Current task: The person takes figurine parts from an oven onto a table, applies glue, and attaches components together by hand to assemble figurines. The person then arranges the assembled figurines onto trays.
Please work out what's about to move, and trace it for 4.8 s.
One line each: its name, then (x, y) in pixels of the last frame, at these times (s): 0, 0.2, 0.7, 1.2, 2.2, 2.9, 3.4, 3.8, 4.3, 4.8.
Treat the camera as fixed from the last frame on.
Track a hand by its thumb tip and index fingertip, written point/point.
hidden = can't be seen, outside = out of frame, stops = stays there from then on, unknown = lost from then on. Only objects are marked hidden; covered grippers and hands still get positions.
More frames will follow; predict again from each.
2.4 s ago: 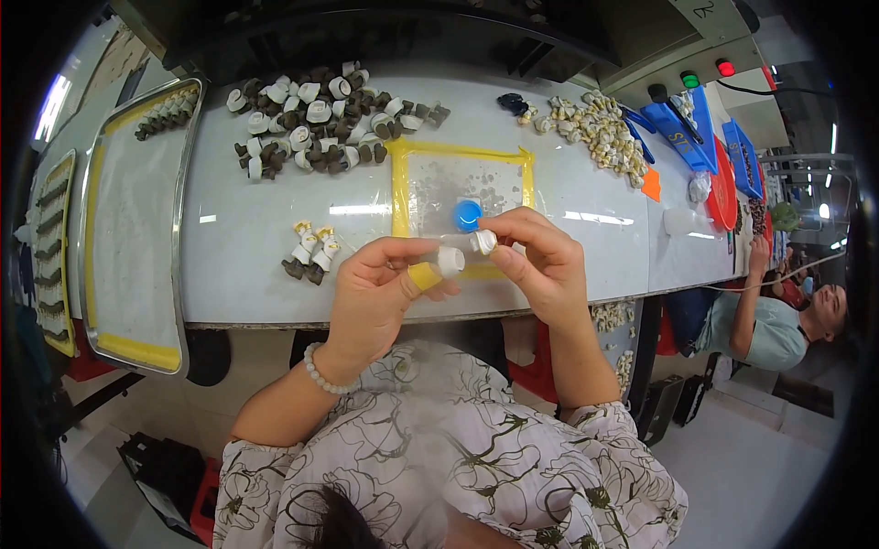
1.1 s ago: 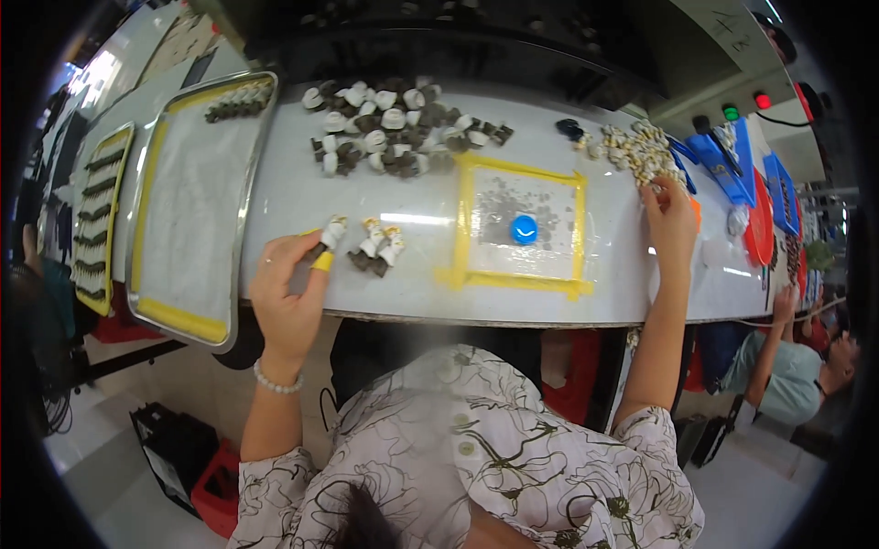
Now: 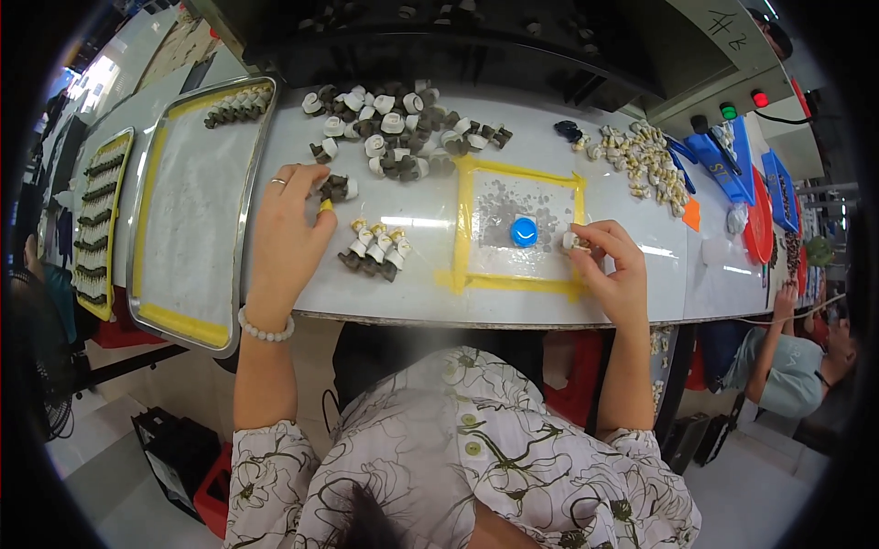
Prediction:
white figurine lower body with dark boots: (338, 188) (337, 190) (337, 173) (329, 158) (481, 288) (489, 278) (488, 279) (494, 287) (304, 230) (338, 247)
white and gold figurine upper body: (573, 242) (560, 241) (547, 237) (536, 233) (542, 235) (527, 269) (511, 278) (508, 285) (318, 214) (345, 230)
left hand: (323, 208)/(321, 173) (323, 217)/(323, 178) (329, 194)/(341, 156) (320, 179)/(325, 147) (455, 269)/(471, 267) (460, 265)/(487, 266) (466, 270)/(483, 271) (471, 283)/(481, 276) (297, 243)/(287, 224) (334, 262)/(330, 242)
right hand: (579, 254)/(578, 229) (565, 253)/(561, 228) (553, 249)/(548, 225) (545, 246)/(537, 227) (546, 253)/(538, 223) (534, 286)/(522, 253) (514, 295)/(508, 263) (511, 300)/(506, 269) (607, 186)/(605, 164) (598, 198)/(595, 179)

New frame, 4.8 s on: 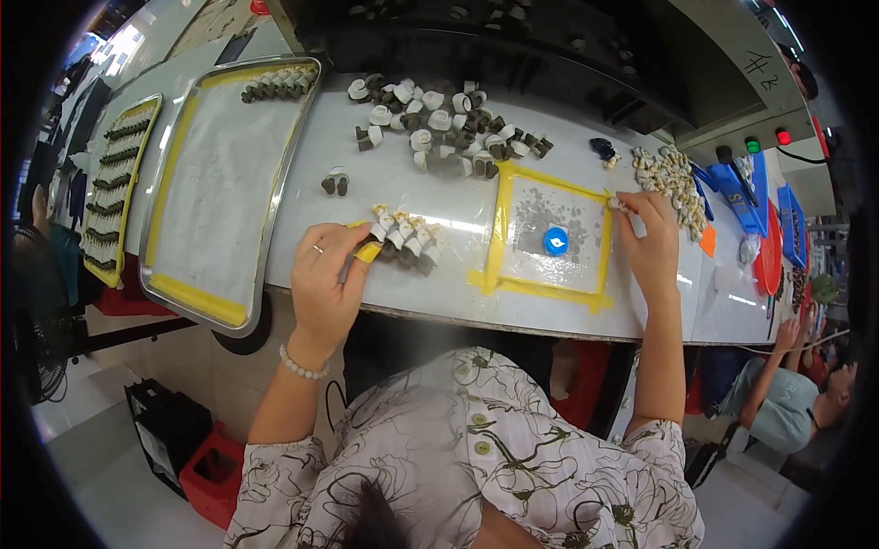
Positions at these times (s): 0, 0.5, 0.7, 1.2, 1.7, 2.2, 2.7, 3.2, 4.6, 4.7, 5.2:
white and gold figurine with dark boots: (429, 251) (429, 251) (429, 251) (429, 251) (429, 251) (429, 251) (429, 251) (429, 251) (430, 249) (425, 244) (232, 99)
white and gold figurine with dark boots: (412, 244) (412, 244) (412, 244) (412, 244) (412, 244) (412, 244) (412, 244) (412, 244) (415, 241) (407, 236) (222, 101)
white figurine lower body with dark boots: (335, 181) (343, 180) (331, 180) (493, 284) (531, 281) (535, 285) (537, 306) (333, 223) (361, 221) (352, 216) hidden
white and gold figurine upper body: (617, 203) (613, 228) (607, 224) (564, 242) (570, 245) (553, 284) (548, 307) (345, 208) (368, 206) (360, 203) hidden
white and gold figurine upper body: hidden hidden hidden hidden hidden hidden hidden (644, 172) (621, 236) stops
left hand: (365, 249)/(364, 229) (347, 188)/(335, 163) (335, 192)/(334, 168) (472, 274)/(489, 262) (515, 285)/(522, 264) (518, 290)/(524, 267) (517, 306)/(526, 287) (319, 237)/(318, 211) (422, 271)/(388, 222) (414, 269)/(376, 221) (229, 116)/(199, 106)
right hand: (625, 216)/(624, 197) (616, 240)/(621, 221) (608, 237)/(614, 218) (572, 252)/(565, 236) (574, 259)/(573, 235) (557, 298)/(555, 267) (556, 314)/(547, 290) (643, 179)/(648, 168) (615, 240)/(622, 227) stops

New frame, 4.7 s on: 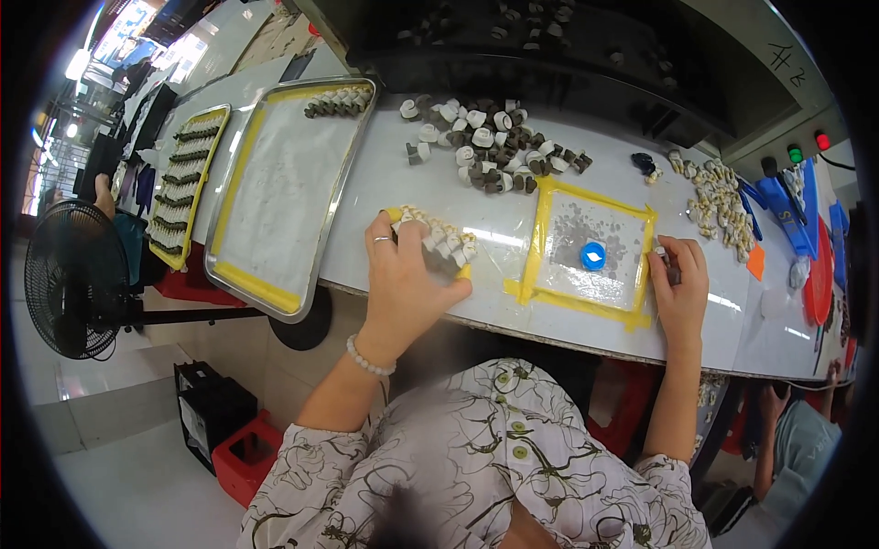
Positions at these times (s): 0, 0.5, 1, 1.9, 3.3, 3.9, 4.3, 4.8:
white and gold figurine with dark boots: (464, 253) (295, 115) hidden hidden hidden hidden hidden hidden
white and gold figurine with dark boots: (448, 244) (286, 116) hidden hidden hidden hidden hidden hidden
white and gold figurine upper body: (661, 251) (661, 253) (663, 253) (664, 254) (640, 271) (598, 258) (598, 258) (591, 280)
white figurine lower body with dark boots: hidden hidden hidden (434, 162) (448, 261) (552, 280) (559, 280) (565, 282)
left hand: (457, 277)/(423, 229) (293, 130)/(265, 120) (302, 113)/(284, 104) (307, 122)/(293, 98) (448, 267)/(461, 251) (539, 284)/(547, 264) stops
right hand: (655, 258)/(663, 245) (655, 260)/(662, 247) (657, 260)/(663, 247) (658, 258)/(662, 248) (638, 283)/(644, 261) (605, 272)/(602, 252) (605, 272)/(601, 247) (592, 297)/(592, 264)

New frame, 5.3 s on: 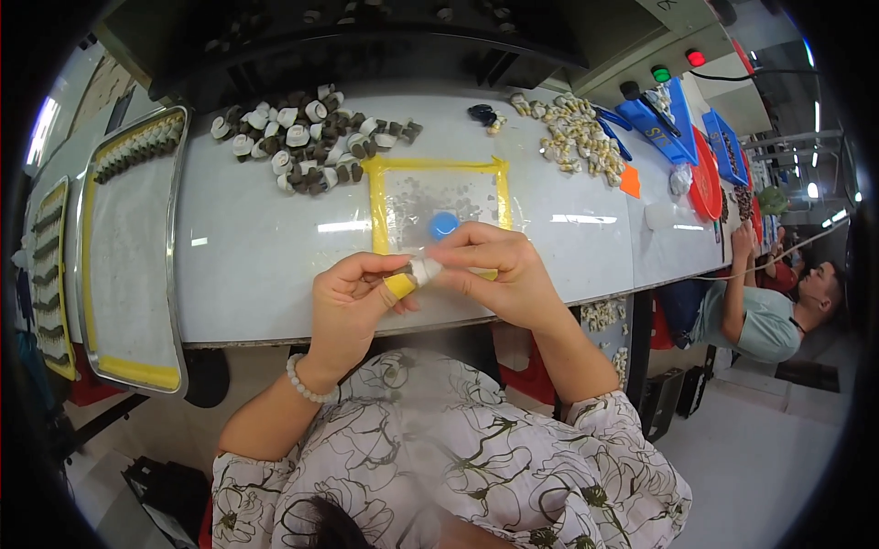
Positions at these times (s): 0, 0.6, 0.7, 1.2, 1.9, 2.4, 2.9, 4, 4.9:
white and gold figurine upper body: (433, 266) (267, 250) stops
white figurine lower body with dark boots: (416, 272) (253, 275) stops
white and gold figurine upper body: hidden (547, 148) (538, 151) (491, 233) (455, 227) (453, 230) (434, 260) (281, 263) (281, 263)
white figurine lower body with dark boots: hidden hidden hidden hidden (380, 260) (411, 260) (417, 266) (268, 285) (268, 285)
white and gold figurine upper body: hidden hidden hidden hidden hidden hidden hidden (551, 173) (460, 225)
left hand: (400, 280)/(409, 262) (267, 281)/(255, 252) (276, 263)/(264, 229) (318, 203)/(319, 167) (375, 262)/(383, 240) (395, 268)/(400, 242) (401, 273)/(406, 247) (276, 255)/(267, 213) (352, 231)/(334, 214)
right hand: (442, 284)/(429, 255) (552, 157)/(547, 135) (538, 164)/(533, 142) (502, 244)/(495, 222) (463, 235)/(456, 215) (462, 244)/(457, 219) (441, 275)/(432, 242) (543, 182)/(550, 169) (470, 233)/(460, 212)

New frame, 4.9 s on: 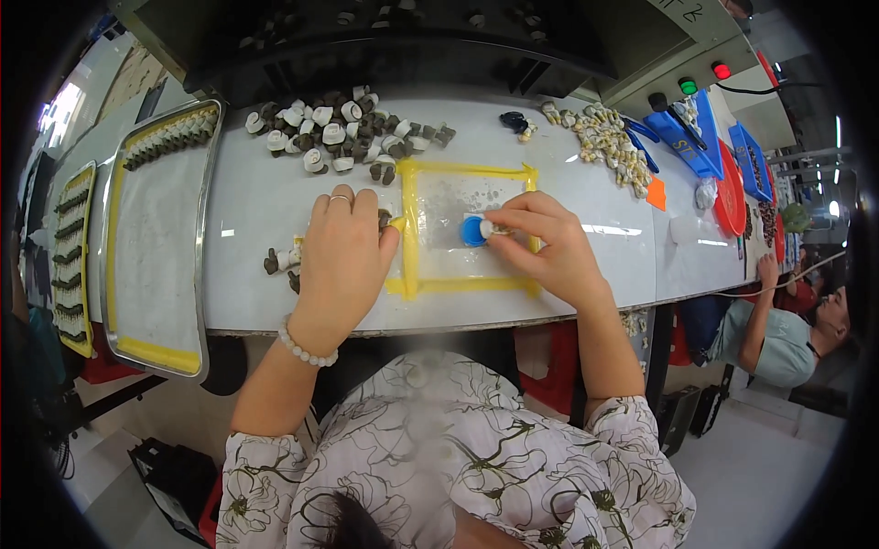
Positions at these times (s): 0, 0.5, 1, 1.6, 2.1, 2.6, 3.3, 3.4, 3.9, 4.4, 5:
white and gold figurine upper body: (490, 229) (483, 231) (474, 253) (458, 265) (344, 284) (328, 263) stops
white figurine lower body with dark boots: (383, 220) (421, 250) (436, 259) (440, 269) (336, 303) (314, 283) stops
white and gold figurine upper body: hidden hidden hidden hidden (601, 176) (579, 180) (531, 225) (532, 224) (484, 231) (485, 229) (474, 258)
white figurine lower body with dark boots: hidden hidden hidden hidden hidden hidden (359, 233) (407, 264) (433, 264) (443, 261) (450, 263)
left hand: (384, 230)/(368, 212) (416, 264)/(421, 226) (420, 267)/(424, 243) (424, 275)/(432, 254) (335, 318)/(339, 299) (308, 221)/(299, 179) (358, 249)/(352, 207) (402, 292)/(398, 250) (430, 288)/(430, 246) (428, 276)/(433, 248) (429, 275)/(434, 250)
right hand: (500, 238)/(491, 217) (493, 239)/(484, 222) (479, 266)/(469, 237) (462, 280)/(451, 252) (590, 177)/(595, 168) (575, 191)/(583, 173) (537, 236)/(537, 219) (538, 235)/(536, 216) (490, 242)/(482, 222) (494, 238)/(486, 219) (482, 270)/(471, 238)

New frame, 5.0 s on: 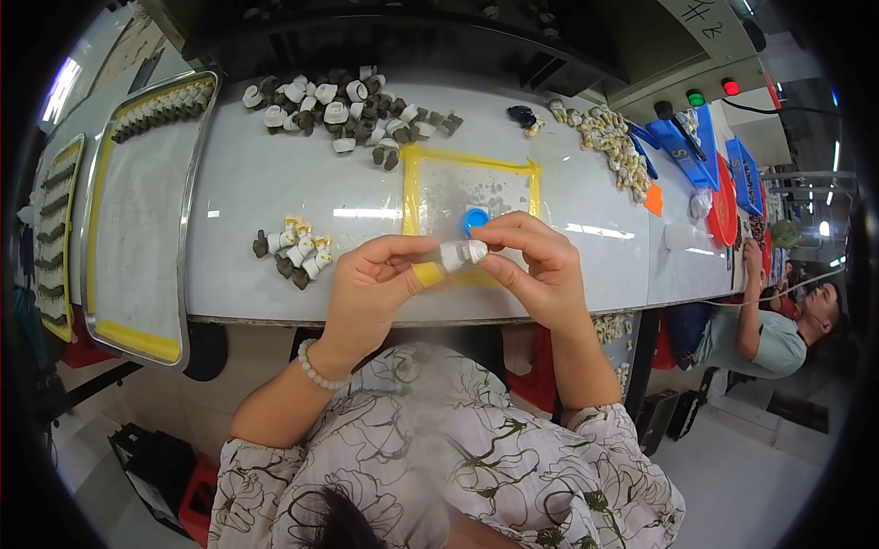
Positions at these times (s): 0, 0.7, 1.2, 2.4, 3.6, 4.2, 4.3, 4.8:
white and gold figurine upper body: (305, 240) (305, 240) (305, 240) (299, 227) (238, 203) hidden hidden hidden
white figurine lower body with dark boots: (288, 261) (288, 261) (288, 261) (286, 253) (224, 228) hidden hidden hidden
white and gold figurine upper body: (321, 253) (321, 253) (321, 253) (317, 238) (255, 209) hidden hidden hidden
white figurine lower body with dark boots: (305, 273) (305, 273) (305, 273) (304, 260) (242, 235) hidden hidden hidden
white and gold figurine upper body: (475, 251) (469, 277) (394, 279) (355, 257) (277, 222) hidden hidden hidden
white figurine lower body with dark boots: (449, 255) (444, 279) (374, 288) (344, 277) (265, 247) hidden hidden hidden
left hand: (427, 267)/(432, 241) (389, 308)/(383, 253) (262, 267)/(269, 228) (295, 279)/(291, 244) (265, 261)/(221, 209) (195, 149)/(170, 137) (188, 149)/(157, 134) (260, 149)/(258, 112)
right hand: (482, 264)/(473, 230) (474, 289)/(464, 267) (407, 283)/(387, 269) (373, 283)/(361, 272) (382, 282)/(367, 261) (368, 281)/(356, 264) (370, 284)/(357, 265) (591, 217)/(598, 200)

